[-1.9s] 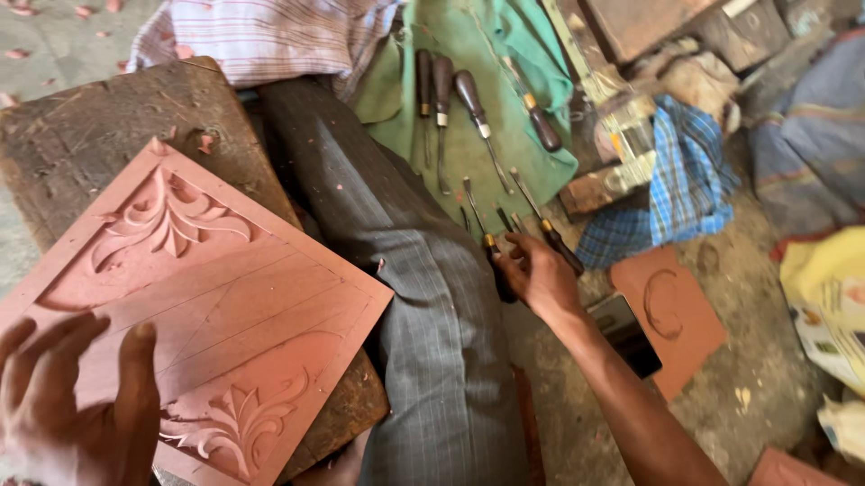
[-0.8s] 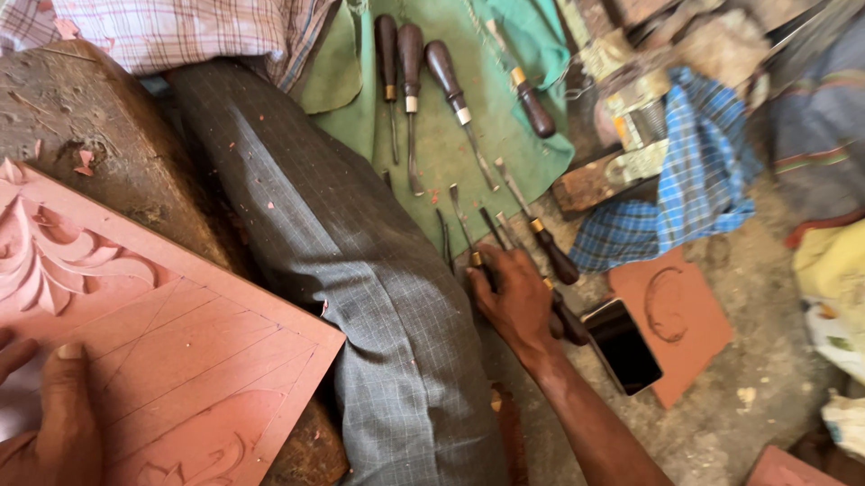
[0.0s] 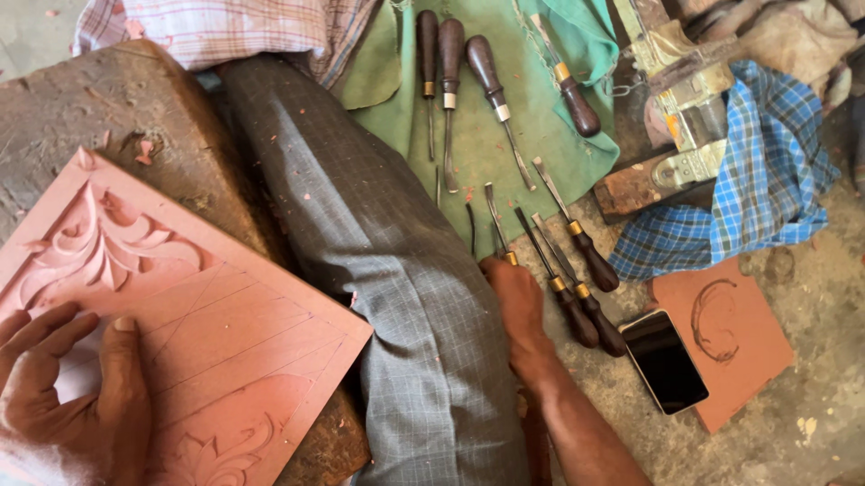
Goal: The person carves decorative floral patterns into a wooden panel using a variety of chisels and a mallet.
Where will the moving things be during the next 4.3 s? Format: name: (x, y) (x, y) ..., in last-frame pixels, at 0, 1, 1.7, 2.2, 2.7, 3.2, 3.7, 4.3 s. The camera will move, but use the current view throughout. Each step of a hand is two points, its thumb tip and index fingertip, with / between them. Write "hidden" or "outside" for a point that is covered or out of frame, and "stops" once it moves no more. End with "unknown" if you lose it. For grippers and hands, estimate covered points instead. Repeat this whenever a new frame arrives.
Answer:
pink carved square panel: (155, 344) (135, 356) (108, 357) (97, 358) (104, 361) (111, 363) (140, 352) (145, 350)
bent chisel with dark wooden handle and silver ferrule: (480, 270) (258, 255) (115, 123) (45, 109) (86, 135) (117, 302) (147, 141) (33, 109)
left hand: (116, 346)/(100, 343) (177, 240)/outside (157, 197)/outside (155, 189)/outside (160, 198)/outside (158, 240)/outside (263, 259)/(177, 194) (275, 250)/(176, 191)
right hand: (478, 280)/(475, 281) (330, 189)/(311, 168) (251, 127)/(216, 158) (215, 122)/(180, 151) (241, 142)/(209, 171) (219, 229)/(187, 188) (273, 147)/(236, 160) (215, 121)/(181, 160)

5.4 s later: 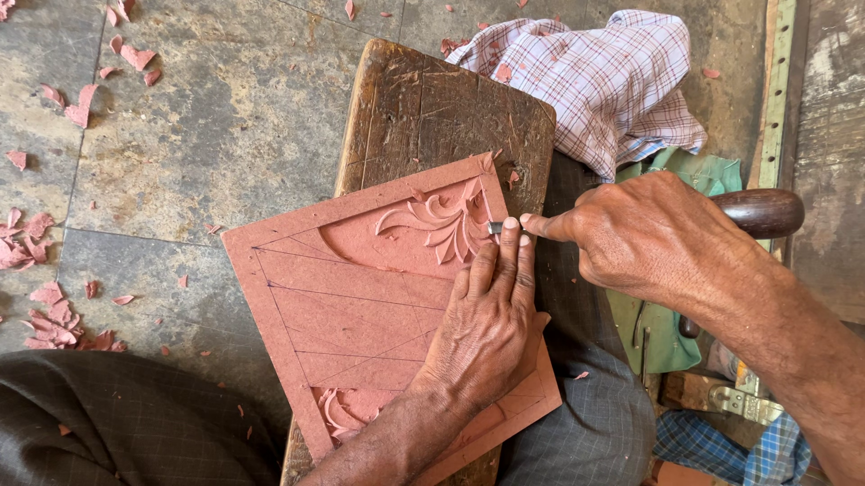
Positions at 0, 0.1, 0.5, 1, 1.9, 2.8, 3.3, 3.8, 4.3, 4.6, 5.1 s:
pink carved square panel: (393, 321) (394, 322) (393, 323) (394, 326) (394, 327) (394, 329) (398, 328) (403, 345) (405, 330) (410, 331) (412, 335)
bent chisel with dark wooden handle and silver ferrule: (651, 219) (652, 217) (652, 212) (617, 279) (638, 235) (654, 219) (585, 327) (552, 326) (625, 296) (632, 264) (598, 321)
left hand: (545, 318)/(520, 238) (546, 319)/(520, 239) (542, 323)/(517, 241) (506, 309)/(507, 245) (501, 318)/(510, 245) (505, 318)/(512, 250) (507, 291)/(505, 251) (490, 279)/(340, 192) (510, 262)/(360, 187) (512, 259)/(356, 186) (495, 263)/(354, 189)
right hand: (606, 238)/(535, 217) (606, 237)/(535, 213) (588, 251)/(525, 222) (579, 282)/(529, 260) (596, 254)/(535, 244) (607, 247)/(545, 235) (545, 303)/(505, 272) (532, 280)/(526, 218) (553, 274)/(519, 250) (562, 257)/(520, 243) (533, 288)/(500, 259)

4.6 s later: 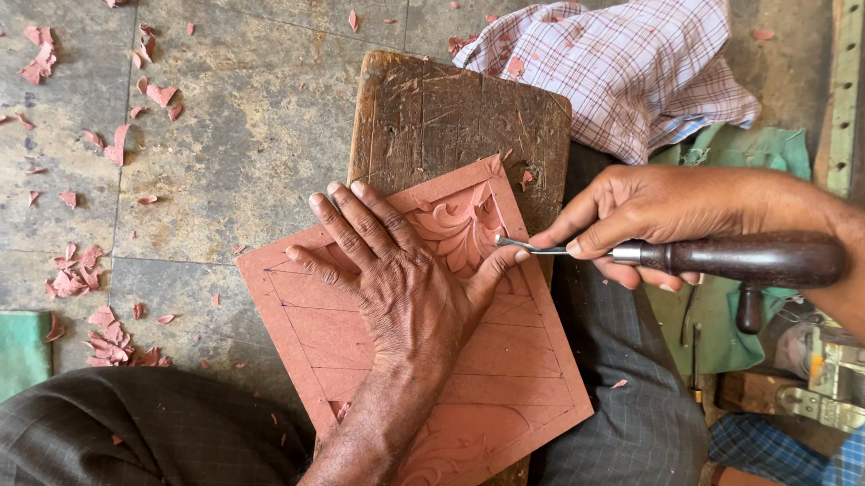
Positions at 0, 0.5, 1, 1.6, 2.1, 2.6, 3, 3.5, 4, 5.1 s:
pink carved square panel: (416, 335) (419, 339) (421, 346) (425, 342) (425, 345) stops
bent chisel with dark wooden handle and silver ferrule: (655, 255) (621, 318) (560, 333) (639, 283) (562, 358) (564, 361) (615, 317) (551, 358) (496, 287) (465, 334)
left hand: (519, 256)/(356, 192) (504, 261)/(354, 195) (491, 263)/(352, 193) (505, 257)/(356, 196) (481, 257)/(351, 196) (492, 274)/(350, 180) (500, 264)/(355, 185) (482, 252)/(349, 185) (422, 241)/(345, 178) (457, 226)/(346, 166)
right hand: (575, 251)/(533, 238) (546, 286)/(513, 256) (537, 268)/(519, 217) (561, 267)/(514, 247) (514, 295)/(486, 254) (536, 295)/(518, 238) (550, 293)/(521, 258) (513, 297)/(491, 254) (527, 215)/(518, 199) (481, 261)/(489, 215)

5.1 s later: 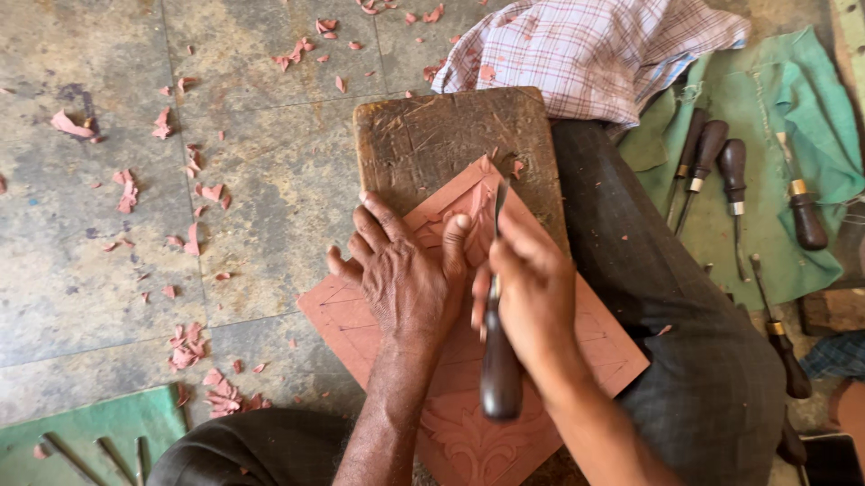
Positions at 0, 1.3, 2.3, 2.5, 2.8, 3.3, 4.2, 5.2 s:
bent chisel with dark wooden handle and silver ferrule: (496, 311) (486, 308) (490, 303) (472, 281) (503, 299) (527, 312) (608, 294) (603, 279)
left hand: (465, 220)/(359, 198) (480, 215)/(357, 193) (474, 219)/(358, 195) (435, 220)/(356, 192) (451, 218)/(355, 192) (491, 227)/(358, 194) (499, 258)/(363, 215) (521, 238)/(373, 217)
right hand: (490, 242)/(489, 202) (482, 260)/(485, 226) (484, 253)/(485, 222) (477, 235)/(477, 200) (506, 241)/(509, 201) (505, 259)/(494, 226) (590, 232)/(584, 175) (557, 247)/(521, 210)

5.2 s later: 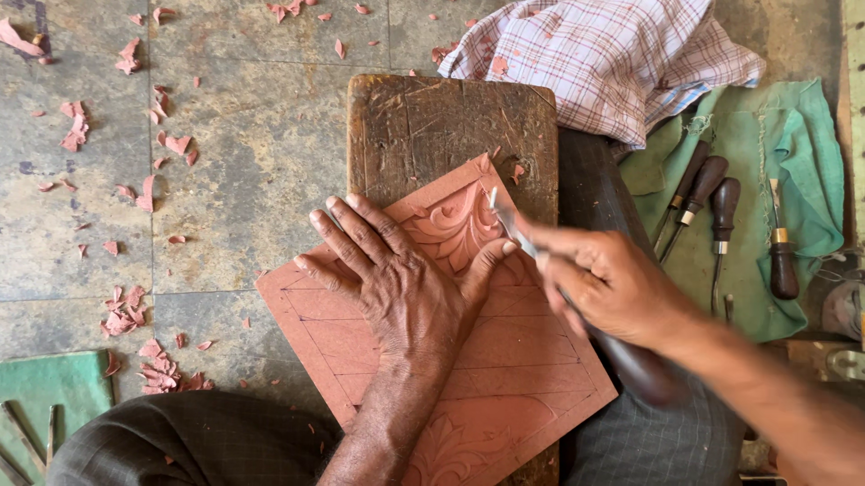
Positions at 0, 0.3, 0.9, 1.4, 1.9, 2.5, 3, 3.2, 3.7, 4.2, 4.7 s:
bent chisel with dark wooden handle and silver ferrule: (581, 305) (599, 323) (556, 303) (612, 318) (575, 337) (529, 308) (575, 332) (516, 329) (570, 331) (522, 344) (502, 326)
left hand: (504, 248)/(349, 202) (506, 254)/(349, 202) (497, 248)/(348, 202) (499, 254)/(350, 202) (500, 258)/(349, 200) (482, 247)/(349, 202) (491, 248)/(352, 199) (479, 242)/(353, 198) (489, 243)/(350, 198) (469, 236)/(351, 198) (475, 235)/(353, 198)
right hand: (540, 264)/(508, 219) (545, 286)/(516, 243) (527, 265)/(517, 205) (537, 273)/(507, 243) (527, 290)/(506, 248) (511, 256)/(511, 199) (521, 281)/(497, 249) (493, 269)/(485, 226) (520, 280)/(497, 251) (497, 283)/(488, 237) (491, 267)/(478, 232)

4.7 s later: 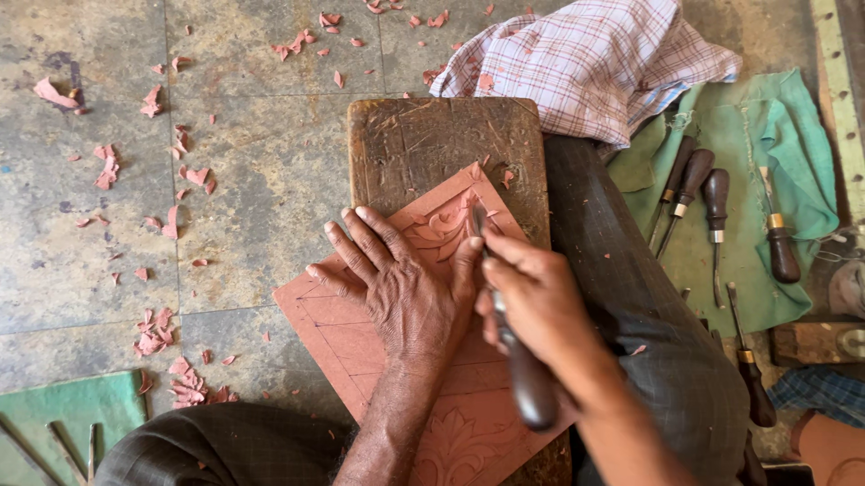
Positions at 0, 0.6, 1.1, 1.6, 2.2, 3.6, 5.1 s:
bent chisel with dark wooden handle and silver ferrule: (504, 321) (538, 333) (492, 330) (521, 328) (496, 332) (554, 338) (611, 321)
left hand: (472, 238)/(357, 212) (482, 243)/(350, 200) (472, 230)/(346, 198) (475, 236)/(351, 200) (458, 223)/(348, 196) (485, 253)/(355, 201) (540, 323)/(516, 261)
right hand: (489, 266)/(475, 235) (498, 278)/(488, 246) (479, 270)/(474, 232) (496, 276)/(483, 243) (482, 276)/(474, 235) (512, 283)/(493, 247) (539, 273)/(518, 242)

